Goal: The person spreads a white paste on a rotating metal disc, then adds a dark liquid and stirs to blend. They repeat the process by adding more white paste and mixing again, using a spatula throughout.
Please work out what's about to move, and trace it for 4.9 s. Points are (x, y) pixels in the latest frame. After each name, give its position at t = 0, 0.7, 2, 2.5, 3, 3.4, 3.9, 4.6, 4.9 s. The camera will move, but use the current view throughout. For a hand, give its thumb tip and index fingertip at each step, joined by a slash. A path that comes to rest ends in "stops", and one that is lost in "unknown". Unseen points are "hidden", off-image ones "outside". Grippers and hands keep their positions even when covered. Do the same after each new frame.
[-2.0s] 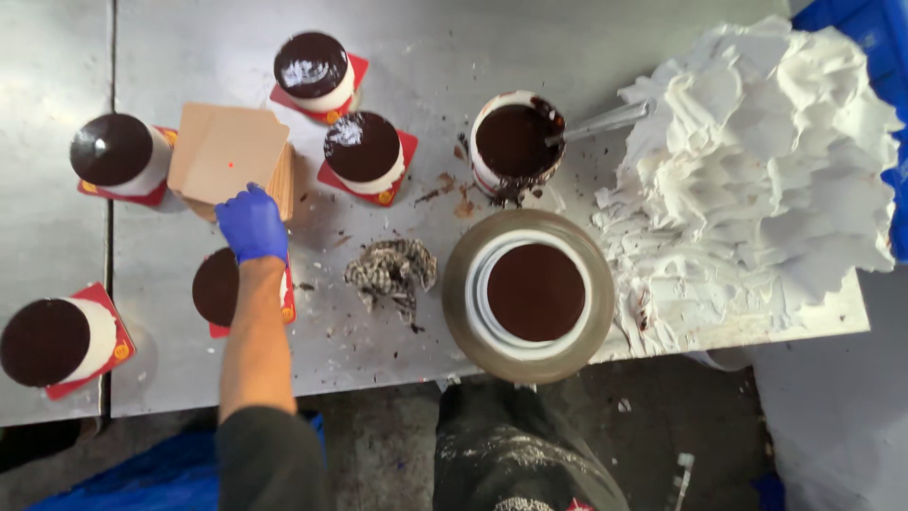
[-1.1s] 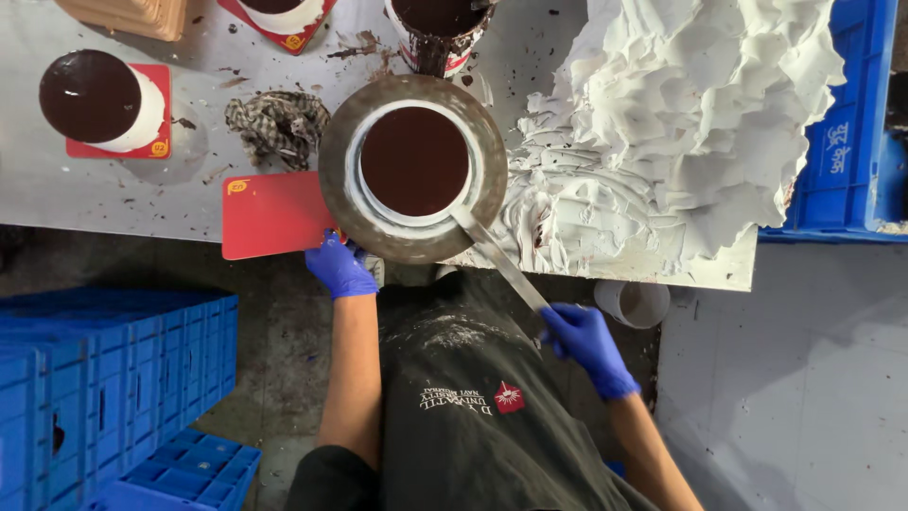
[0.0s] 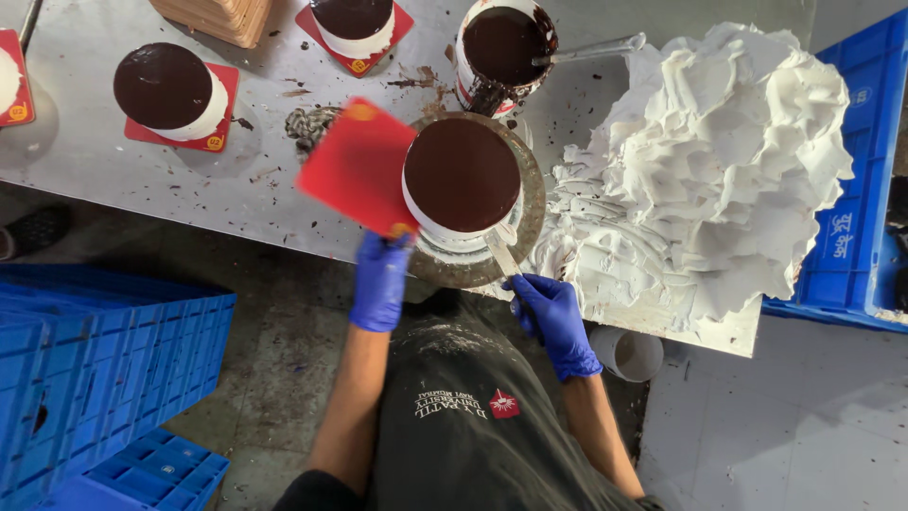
red square cake board: (362, 168) (441, 182) (60, 165) stops
chocolate-topped white cake: (461, 177) (438, 151) (47, 156) stops
long metal icing spatula: (505, 260) (561, 300) (457, 241) (526, 256) (515, 266) (552, 268) (903, 357) (806, 266) (838, 261)
left hand: (408, 237)/(403, 225) (443, 233)/(441, 205) (180, 211)/(181, 221) (408, 174)/(414, 177) (543, 414)/(544, 424) (553, 384)/(550, 385) (630, 377)/(626, 382) (906, 247)/outside outside
right hand: (518, 278)/(505, 289) (594, 338)/(579, 349) (476, 288)/(463, 287) (523, 309)/(524, 306) (536, 311)/(541, 310) (568, 333)/(572, 325) (812, 382)/(829, 377) (793, 267)/(786, 259) (839, 253)/(835, 245)

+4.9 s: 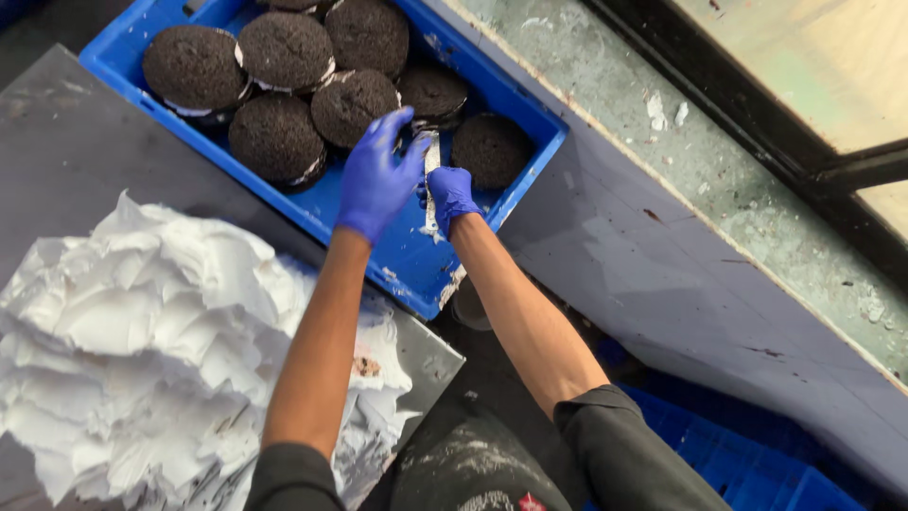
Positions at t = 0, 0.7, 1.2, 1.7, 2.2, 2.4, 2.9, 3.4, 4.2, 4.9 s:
long metal icing spatula: (431, 177) (502, 214) (401, 399) outside outside outside outside outside outside outside
round chocolate sponge cake: (434, 95) (451, 124) (292, 400) outside outside outside outside outside outside outside
left hand: (426, 139)/(408, 110) (508, 158)/(490, 110) outside outside outside outside outside outside outside outside
right hand: (423, 173)/(413, 170) (497, 209)/(488, 213) (421, 418)/(405, 411) outside outside outside outside outside outside outside

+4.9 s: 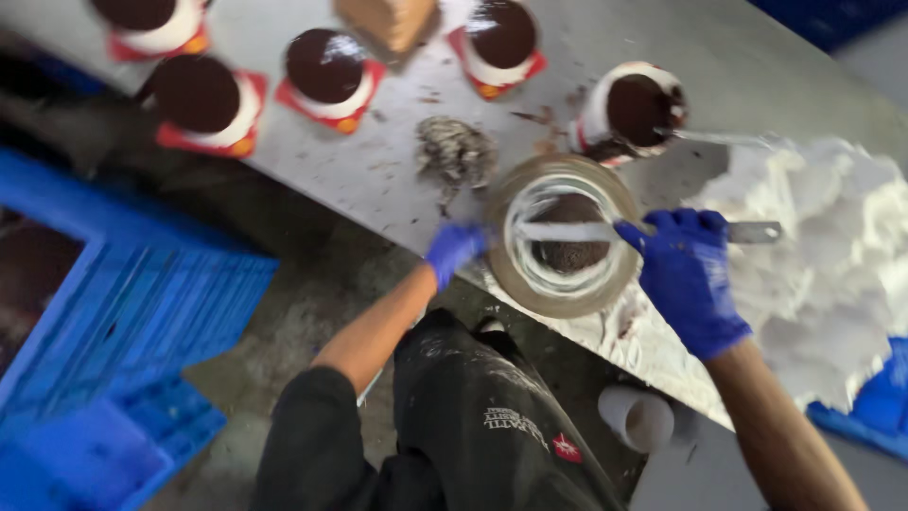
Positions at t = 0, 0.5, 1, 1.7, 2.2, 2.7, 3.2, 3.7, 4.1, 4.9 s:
long metal icing spatula: (624, 231) (604, 235) (522, 206) outside outside (773, 479) (554, 365) (637, 364) (587, 338) (584, 267)
round metal turntable: (562, 236) (562, 234) (562, 234) (493, 216) (476, 211) (481, 211) (519, 219) (525, 221) (527, 222) (534, 226)
left hand: (491, 230)/(492, 237) (434, 171)/(452, 164) (421, 176)/(524, 172) (433, 198)/(435, 198) (460, 277)/(469, 282) (417, 227)/(419, 223) (464, 281)/(464, 280) (495, 313)/(495, 324) (508, 321)/(509, 327) (465, 209)/(464, 216)
right hand: (657, 258)/(619, 229) (629, 254)/(598, 231) (564, 260)/(562, 239) (818, 430)/(845, 429) outside (735, 498)/(762, 489) (558, 407)/(566, 398) (629, 401)/(638, 390) (592, 364)/(586, 359) (602, 321)/(613, 302)

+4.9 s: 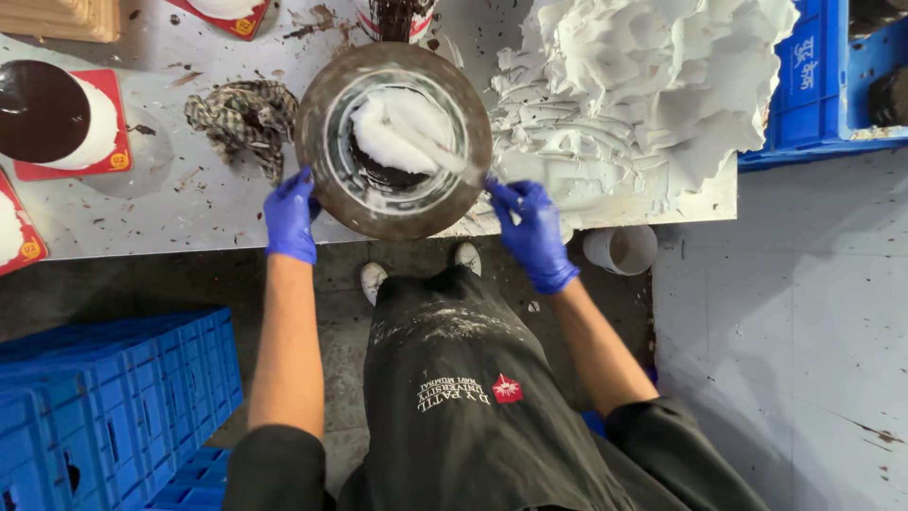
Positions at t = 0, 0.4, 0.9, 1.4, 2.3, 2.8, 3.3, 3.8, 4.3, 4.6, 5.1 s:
long metal icing spatula: (447, 158) (619, 204) (551, 224) (451, 156) (580, 245) (564, 216) (455, 176) (457, 179) (467, 169) (471, 165) (453, 170)
left hand: (310, 167)/(317, 174) (409, 265)/(418, 255) (330, 220)/(332, 212) (314, 176)/(316, 174) (425, 280)/(436, 279) (326, 210)/(331, 205) (357, 212)/(359, 212) (425, 248)/(432, 253) (436, 255)/(444, 261) (328, 144)/(328, 146) (511, 263)/(520, 262)
right hand: (496, 200)/(495, 176) (605, 235)/(601, 232) (565, 232)/(557, 237) (508, 208)/(507, 182) (578, 253)/(575, 256) (584, 233)/(583, 233) (496, 223)/(495, 197) (490, 239)/(491, 213) (508, 222)/(507, 196) (512, 213)/(507, 188) (506, 222)/(498, 189)

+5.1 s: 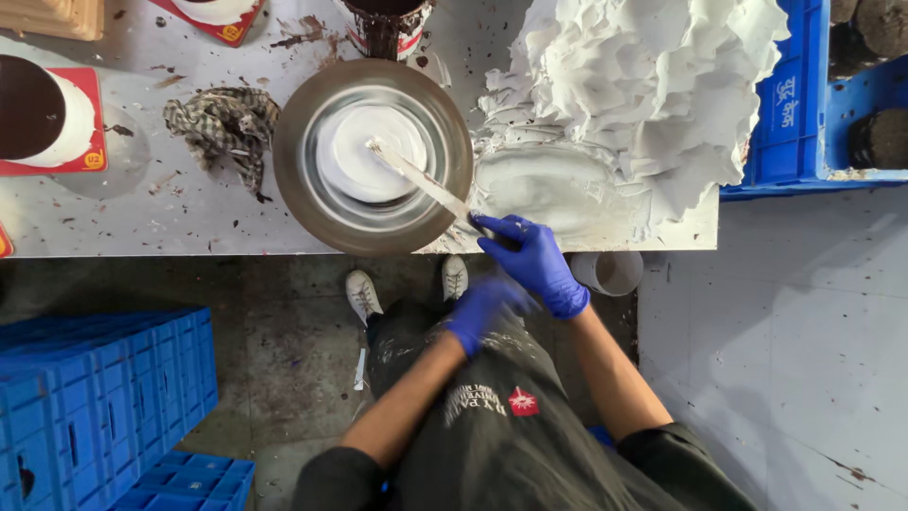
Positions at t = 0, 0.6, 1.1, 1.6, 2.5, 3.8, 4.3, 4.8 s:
long metal icing spatula: (433, 189) (429, 201) (438, 202) (766, 167) (746, 208) (711, 232) (846, 210) (684, 192)
round metal turntable: (372, 158) (373, 156) (371, 159) (367, 161) (350, 164) (375, 161) (368, 160) (359, 161)
left hand: (489, 283)/(499, 282) (319, 224)/(324, 220) (443, 284)/(454, 268) (292, 253)/(308, 246) (270, 271)/(298, 263) (303, 265)/(325, 258) (295, 256)/(310, 254) (285, 258)/(306, 260)
right hand: (483, 243)/(477, 210) (468, 261)/(464, 229) (493, 256)/(491, 225) (760, 232)/(772, 217) (742, 240)/(728, 238) (712, 257)/(700, 254) (819, 250)/(815, 248) (673, 220)/(677, 212)

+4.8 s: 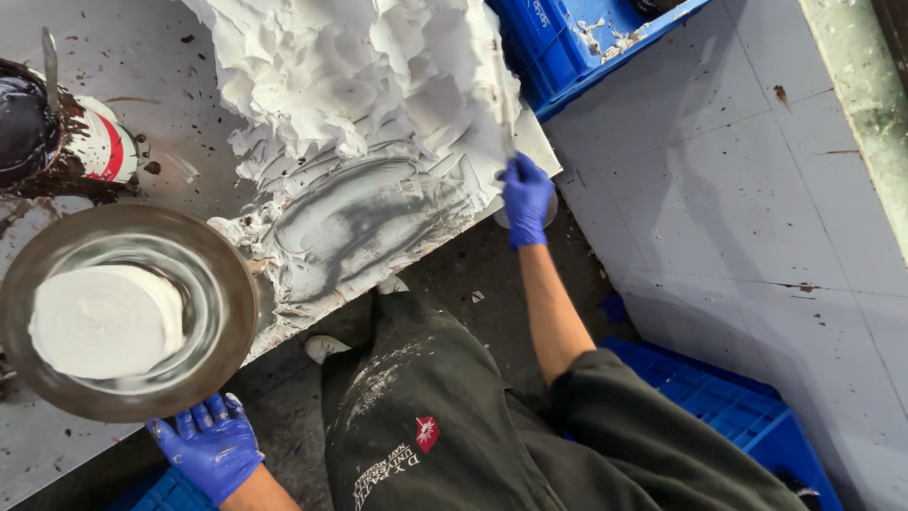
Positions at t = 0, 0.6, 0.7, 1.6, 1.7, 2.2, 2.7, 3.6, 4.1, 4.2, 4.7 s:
long metal icing spatula: (506, 128) (489, 185) (535, 151) (444, 201) (491, 152) (507, 134) (403, 184) (402, 236) (398, 240) (429, 229) (401, 284)
left hand: (151, 420)/(184, 401) (150, 434)/(185, 404) (150, 434)/(185, 405) (139, 436)/(174, 401) (139, 437)/(175, 402) (139, 448)/(172, 406) (141, 420)/(167, 400) (142, 397)/(165, 376) (242, 333)/(259, 310) (252, 323)/(270, 299) (130, 385)/(131, 373)
right hand: (511, 160)/(513, 149) (501, 204)/(498, 193) (536, 181)/(536, 169) (466, 223)/(458, 205) (503, 182)/(498, 166) (514, 158)/(513, 146) (450, 226)/(446, 204) (419, 281)/(418, 262) (438, 278)/(432, 261) (458, 267)/(452, 251) (421, 282)/(418, 279)

